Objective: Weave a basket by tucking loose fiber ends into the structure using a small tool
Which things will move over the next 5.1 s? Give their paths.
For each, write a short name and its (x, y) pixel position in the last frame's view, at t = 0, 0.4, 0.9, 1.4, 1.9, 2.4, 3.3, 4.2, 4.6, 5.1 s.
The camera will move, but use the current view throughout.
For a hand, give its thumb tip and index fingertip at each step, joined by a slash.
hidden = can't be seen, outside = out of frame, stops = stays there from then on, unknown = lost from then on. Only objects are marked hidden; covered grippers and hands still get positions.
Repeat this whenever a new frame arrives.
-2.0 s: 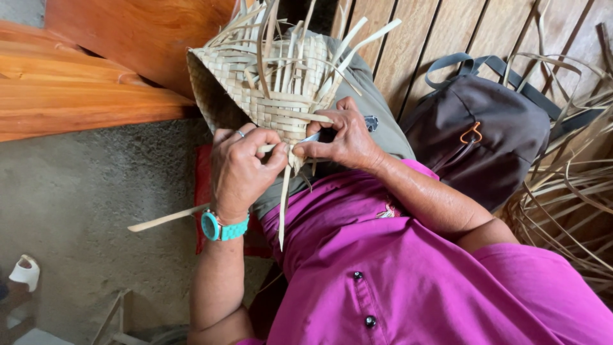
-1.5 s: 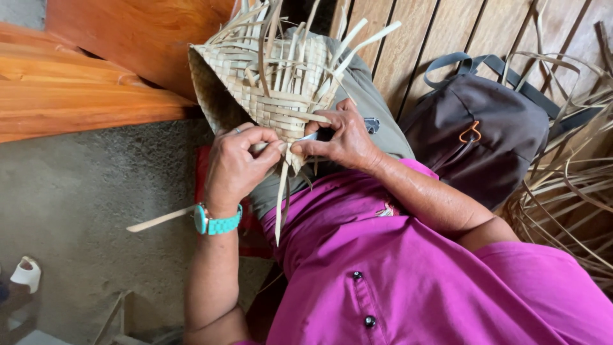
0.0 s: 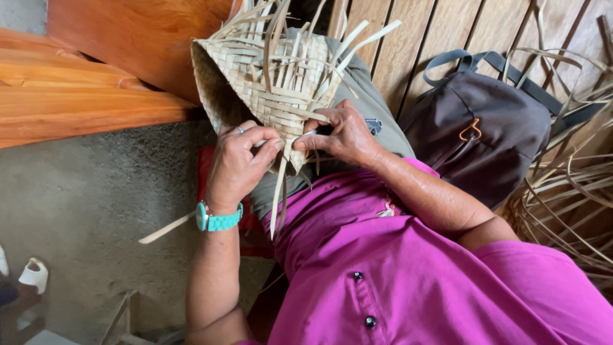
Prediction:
woven palm-leaf basket: (268, 80) (265, 81) (262, 81) (259, 83) (255, 89) stops
left hand: (281, 142)/(280, 143) (278, 143)/(274, 144) (280, 140)/(280, 144) (280, 135)/(280, 143) (289, 139)/(289, 143) (281, 142)/(281, 145) (289, 138)/(289, 140) (245, 155)/(256, 150) (270, 155)/(272, 154) (279, 146)/(278, 145)
right hand: (294, 149)/(307, 138) (298, 150)/(304, 145) (300, 149)/(306, 147) (297, 146)/(308, 141) (303, 151)/(316, 140) (297, 151)/(314, 138) (307, 148)/(322, 132) (304, 143)/(320, 129) (302, 149)/(315, 134) (302, 150)/(313, 137)

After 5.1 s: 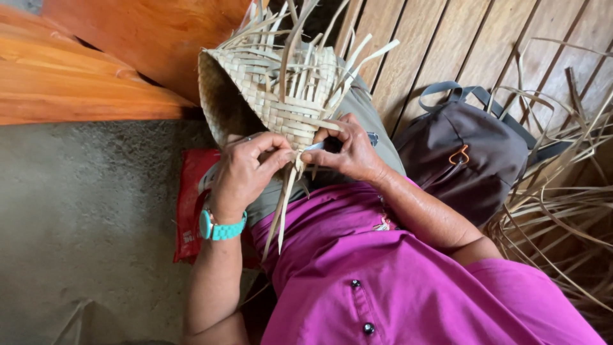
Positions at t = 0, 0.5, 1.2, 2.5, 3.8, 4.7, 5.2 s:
woven palm-leaf basket: (272, 96) (273, 101) (262, 104) (260, 108) (239, 115) (261, 101) (270, 100)
small metal knife: (319, 146) (348, 154) (301, 147) (318, 171) (306, 177) (313, 120) (324, 138)
left hand: (291, 153)/(290, 151) (295, 162)/(290, 164) (297, 172)/(295, 172) (300, 181)/(296, 178) (286, 197)/(287, 194) (200, 246)/(212, 267) (191, 156)/(184, 144)
right hand: (307, 159)/(317, 148) (356, 154)/(353, 154) (305, 167)/(299, 143) (326, 177)/(316, 169) (302, 196)/(307, 176) (313, 141)/(309, 107) (314, 158)/(312, 131)

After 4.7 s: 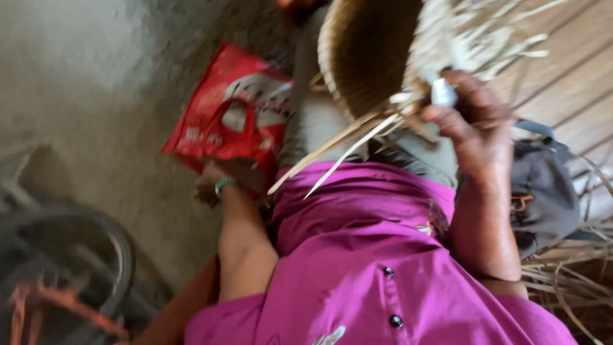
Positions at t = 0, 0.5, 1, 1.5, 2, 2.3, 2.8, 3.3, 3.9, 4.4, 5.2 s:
woven palm-leaf basket: (402, 43) (411, 48) (437, 52) (447, 54) (438, 52) (438, 51) (429, 46) (425, 46) stops
small metal knife: (443, 93) (437, 116) (430, 122) (439, 128) (411, 137) (407, 136) (404, 131) stops
left hand: (206, 161)/(207, 186) (286, 62)/(289, 45) (412, 140)/(423, 133) (419, 115)/(409, 115) (424, 112)/(418, 109) (426, 110)/(419, 109) (410, 104)/(400, 112) (397, 118)/(397, 115) (390, 117)/(390, 117) (387, 117)/(391, 117) (383, 111)/(384, 111)
right hand: (428, 113)/(447, 77) (416, 131)/(428, 103) (413, 135)/(423, 109) (426, 139)/(431, 108) (402, 149)/(410, 131) (399, 148)/(406, 133) (392, 141)/(406, 134) (392, 142)/(406, 132) (395, 140)/(406, 132) (396, 140)/(407, 133) (397, 141)/(399, 120)

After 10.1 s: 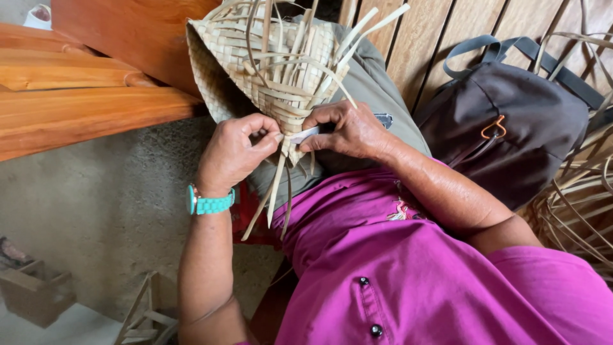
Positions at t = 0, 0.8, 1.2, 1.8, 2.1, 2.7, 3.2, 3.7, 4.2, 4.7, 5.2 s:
woven palm-leaf basket: (264, 67) (264, 70) (265, 69) (257, 69) (249, 76) (249, 79) (244, 83) (249, 88) stops
small metal knife: (308, 133) (309, 135) (309, 135) (306, 133) (318, 142) (311, 142) (310, 139) (309, 139) (315, 136) (320, 132) (323, 131)
left hand: (277, 140)/(278, 136) (276, 143)/(275, 141) (276, 141)/(276, 138) (273, 138)/(272, 137) (260, 141)/(267, 139) (284, 139)/(287, 146) (283, 140)/(289, 150) (282, 143)/(286, 155) (294, 142)/(294, 152) (287, 138)/(270, 131) (278, 153)/(287, 138)
right hand: (305, 151)/(305, 137) (303, 151)/(300, 137) (303, 151)/(299, 136) (303, 150)/(303, 136) (313, 160)/(314, 136) (307, 156)/(308, 140) (309, 156)/(311, 138) (301, 148)/(314, 143) (301, 149)/(318, 141) (307, 145)/(321, 134) (310, 146)/(324, 134)

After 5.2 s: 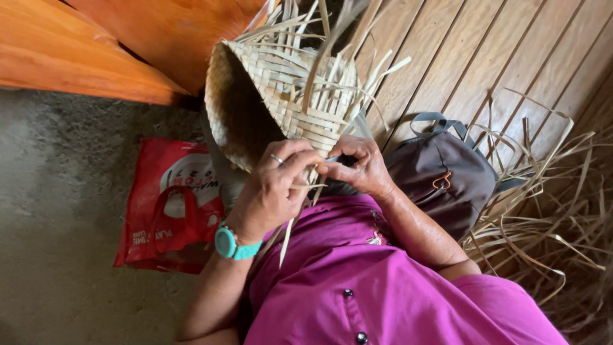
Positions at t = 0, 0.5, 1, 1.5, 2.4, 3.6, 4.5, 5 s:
woven palm-leaf basket: (282, 102) (287, 97) (289, 95) (288, 94) (288, 93) (288, 93) (285, 84) (278, 89)
left hand: (302, 171)/(325, 159) (305, 169)/(308, 157) (311, 166)/(309, 166) (306, 159)/(300, 165) (307, 161)/(300, 166) (313, 162)/(303, 165) (317, 154)/(291, 124) (315, 163)/(304, 156)
right hand: (319, 170)/(331, 162) (325, 162)/(336, 159) (324, 163)/(334, 158) (321, 163)/(332, 159) (320, 164)/(330, 160) (317, 177)/(328, 159) (319, 181)/(320, 154) (317, 163)/(321, 159)

